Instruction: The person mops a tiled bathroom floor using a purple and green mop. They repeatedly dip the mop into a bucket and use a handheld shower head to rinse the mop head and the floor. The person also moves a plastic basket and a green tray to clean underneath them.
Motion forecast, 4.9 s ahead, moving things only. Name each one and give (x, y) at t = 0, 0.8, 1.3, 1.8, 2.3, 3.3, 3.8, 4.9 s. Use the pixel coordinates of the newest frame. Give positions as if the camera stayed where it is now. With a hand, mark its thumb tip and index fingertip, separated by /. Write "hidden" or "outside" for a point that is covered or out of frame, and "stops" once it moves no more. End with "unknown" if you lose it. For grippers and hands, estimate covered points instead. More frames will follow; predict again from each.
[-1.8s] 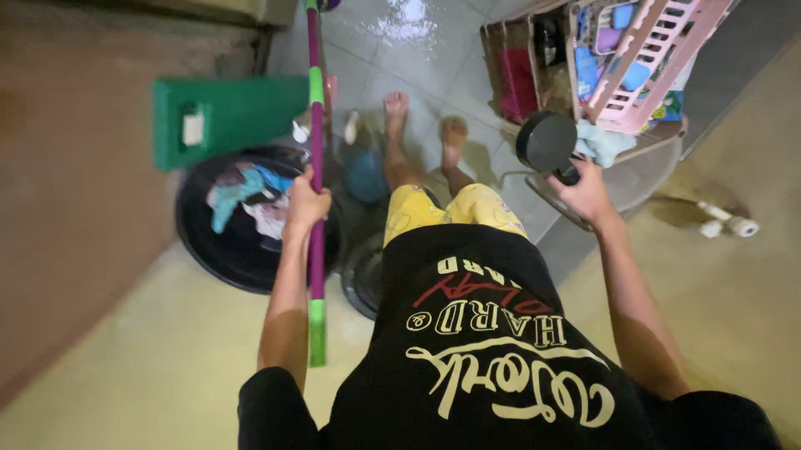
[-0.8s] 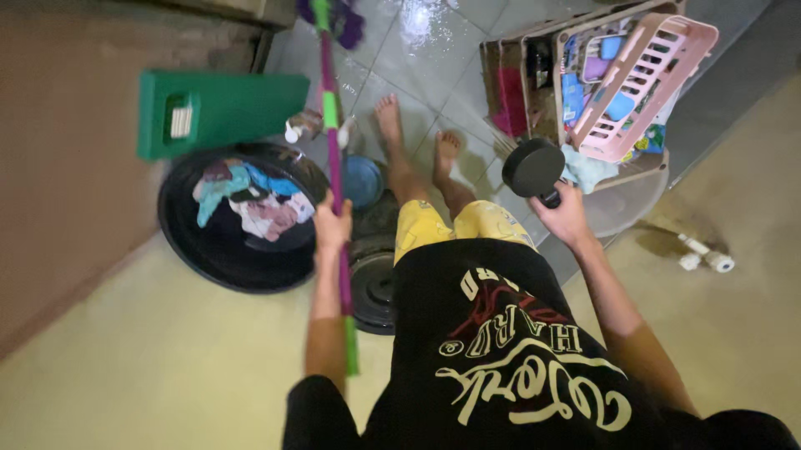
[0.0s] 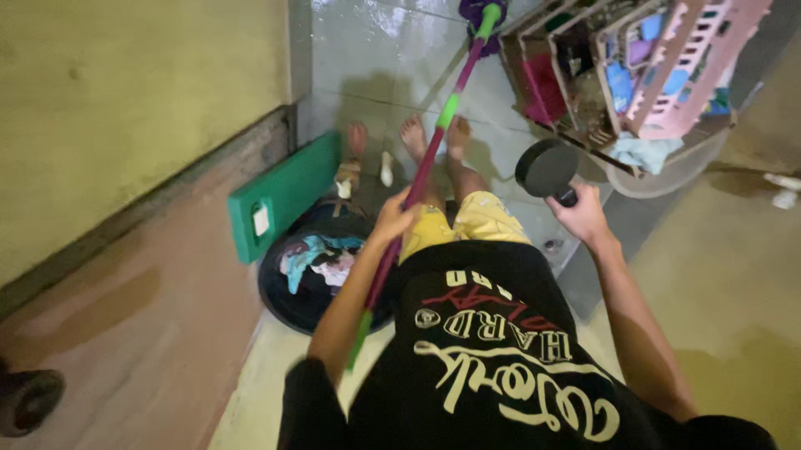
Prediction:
purple and green mop: (448, 111) (394, 83) outside (389, 68) (437, 204) (383, 52) (410, 194) (392, 39)
black handheld shower head: (547, 169) (589, 107) (600, 86) (563, 98) (592, 145) (580, 131) (572, 120) (599, 60)
left hand: (419, 210)/(416, 189) (362, 205)/(365, 170) (464, 79)/(462, 81) (409, 165)/(410, 166) (469, 282)/(475, 288) (407, 145)/(415, 154) (429, 273)/(424, 285) (391, 143)/(391, 156)
right hand: (548, 200)/(557, 194) (583, 139)/(588, 127) (585, 121)/(589, 120) (569, 136)/(574, 127) (608, 177)/(613, 173) (581, 160)/(587, 148) (567, 146)/(570, 137) (579, 81)/(584, 79)

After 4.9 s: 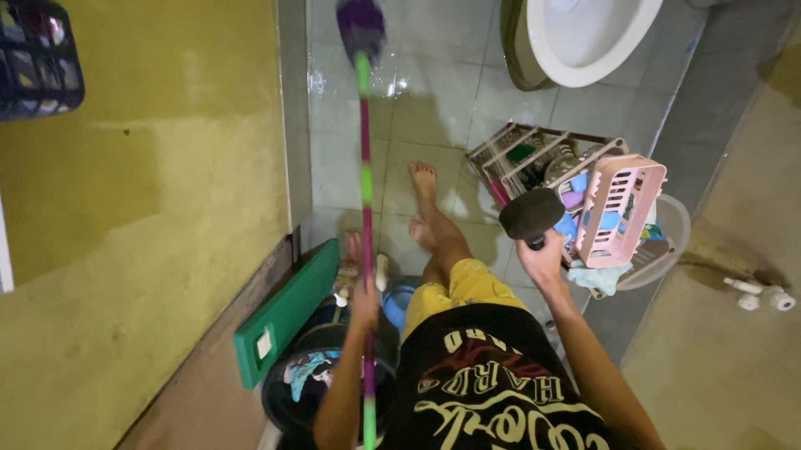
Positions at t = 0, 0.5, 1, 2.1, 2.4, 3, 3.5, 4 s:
purple and green mop: (367, 185) (358, 94) (420, 36) (402, 155) (469, 211) (374, 224) (403, 328) (360, 252)
black handheld shower head: (532, 215) (531, 211) (566, 231) (572, 300) (591, 296) (562, 289) (525, 303) (549, 294)
left hand: (370, 273)/(373, 278) (350, 180)/(351, 195) (423, 136)/(415, 114) (416, 236)/(410, 221) (449, 278)/(450, 263) (395, 277)/(394, 274) (447, 382)/(436, 369) (379, 308)/(377, 310)
right hand: (518, 232)/(522, 228) (518, 232)/(523, 227) (543, 241)/(548, 236) (551, 314)/(555, 320) (570, 312)/(575, 315) (554, 311)/(560, 308) (527, 323)/(526, 316) (548, 320)/(547, 311)

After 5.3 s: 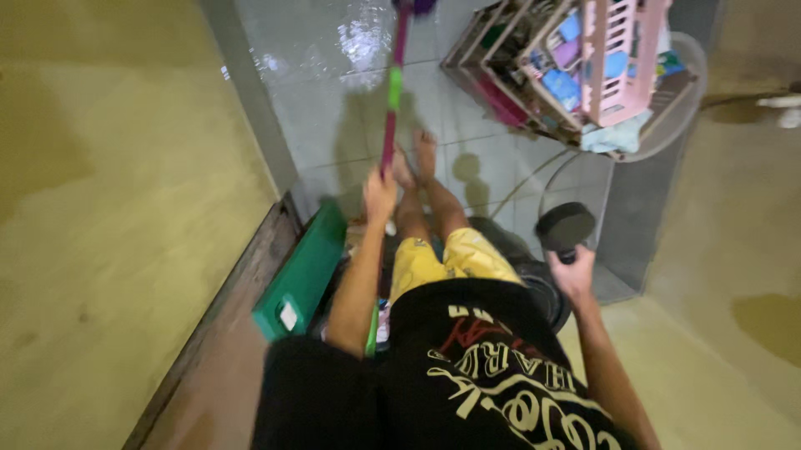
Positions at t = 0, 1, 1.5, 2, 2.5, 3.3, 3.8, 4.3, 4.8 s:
purple and green mop: (394, 87) (358, 214) outside (406, 233) (306, 42) outside outside (350, 163) (394, 205)
black handheld shower head: (566, 228) (542, 141) (571, 69) (541, 22) (527, 26) outside outside (503, 41) (556, 57)
left hand: (388, 169)/(382, 168) (372, 291)/(376, 295) (323, 60)/(337, 86) (441, 295)/(449, 318) (356, 117)/(345, 123) (419, 9)/(411, 22) (309, 17)/(322, 36) (396, 218)/(413, 230) (445, 275)/(447, 284)
right hand: (548, 248)/(556, 245) (534, 169)/(543, 164) (552, 104)/(556, 98) (531, 62)/(531, 44) (523, 65)/(520, 49) (556, 12)/(565, 24) (536, 31)/(542, 30) (511, 85)/(506, 72) (550, 99)/(551, 90)

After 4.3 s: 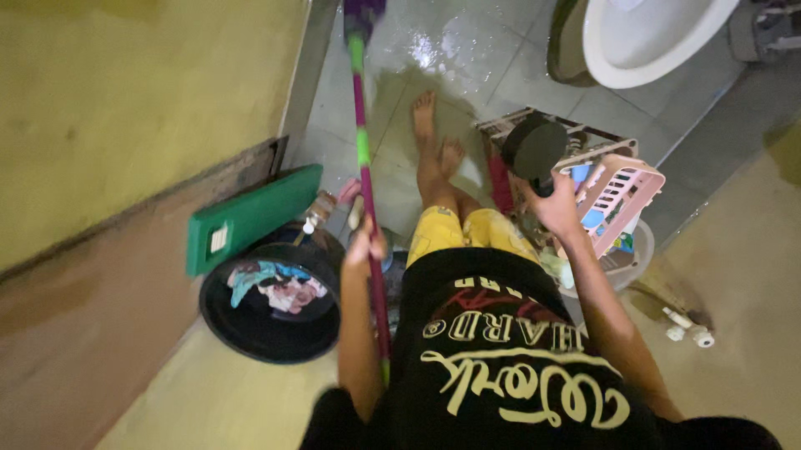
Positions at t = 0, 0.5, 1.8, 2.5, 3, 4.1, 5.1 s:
purple and green mop: (363, 148) (374, 204) (356, 238) (507, 46) (397, 205) (438, 223) (433, 249)
black handheld shower head: (534, 149) (547, 184) (504, 259) (499, 282) (545, 294) (551, 240) (551, 240)
beige tiered plastic rack with toiletries: (563, 175) (563, 175) (563, 175) (563, 175) (563, 175) (563, 175) (550, 152)
left hand: (369, 215)/(375, 233) (376, 285)/(374, 293) (325, 295)/(318, 310) (466, 95)/(458, 100) (351, 266)/(338, 266) (397, 291)/(391, 294) (409, 334)/(403, 319)
right hand: (520, 182)/(522, 171) (538, 210)/(542, 204) (485, 278)/(492, 279) (487, 314)/(497, 318) (534, 329)/(542, 323) (583, 274)/(583, 268) (557, 218)/(558, 210)

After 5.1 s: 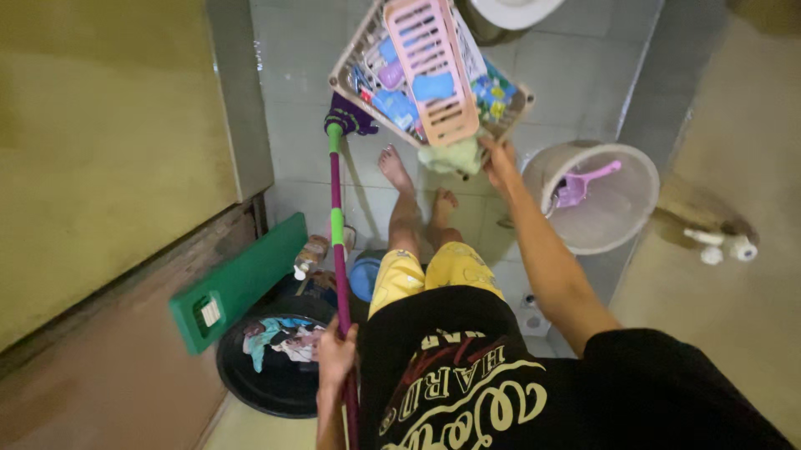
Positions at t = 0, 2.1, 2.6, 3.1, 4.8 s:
purple and green mop: (337, 226) (291, 179) (291, 174) (227, 104) (184, 75)
beige tiered plastic rack with toiletries: (428, 85) hidden hidden outside outside
pink slotted plastic basket: (429, 69) hidden hidden hidden outside
left hand: (354, 325)/(347, 313) (317, 237)/(308, 240) (314, 237)/(305, 236) (233, 179)/(231, 180) (188, 140)/(189, 134)

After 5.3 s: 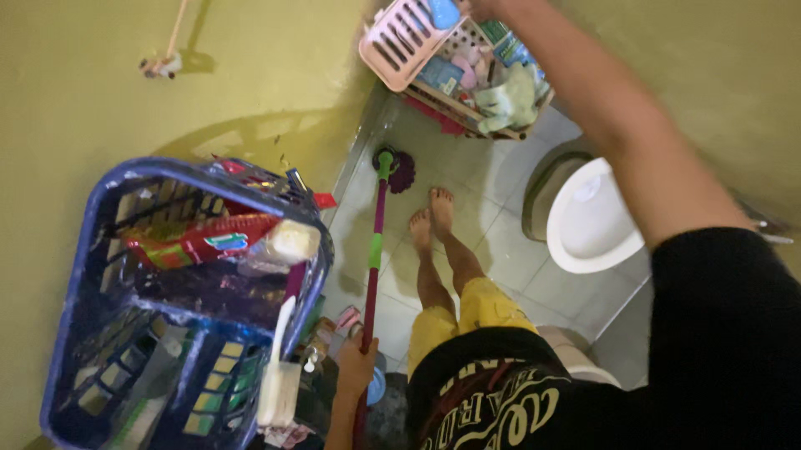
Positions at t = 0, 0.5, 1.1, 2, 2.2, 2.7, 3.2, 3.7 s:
purple and green mop: (376, 250) (374, 253) (367, 253) (369, 254) (364, 253) (357, 223) (366, 246) (372, 236)
beige tiered plastic rack with toiletries: (466, 77) (466, 77) (458, 104) (464, 115) stops
pink slotted plastic basket: (413, 35) (411, 55) (420, 91) (420, 91) (420, 91) (420, 91) (444, 33) (414, 15)
left hand: (376, 338)/(370, 330) (373, 337)/(364, 338) (359, 323)/(355, 319) (356, 320)/(358, 310) (348, 321)/(352, 314) (345, 268)/(347, 269) (360, 258)/(366, 255) (371, 242)/(377, 241)
right hand: (461, 28)/(469, 8) (456, 45)/(467, 40) (517, 146)/(528, 116) (555, 177)/(510, 164) (544, 160)/(499, 149) (479, 91)/(472, 82) (448, 61)/(454, 44) (418, 35)/(429, 17)

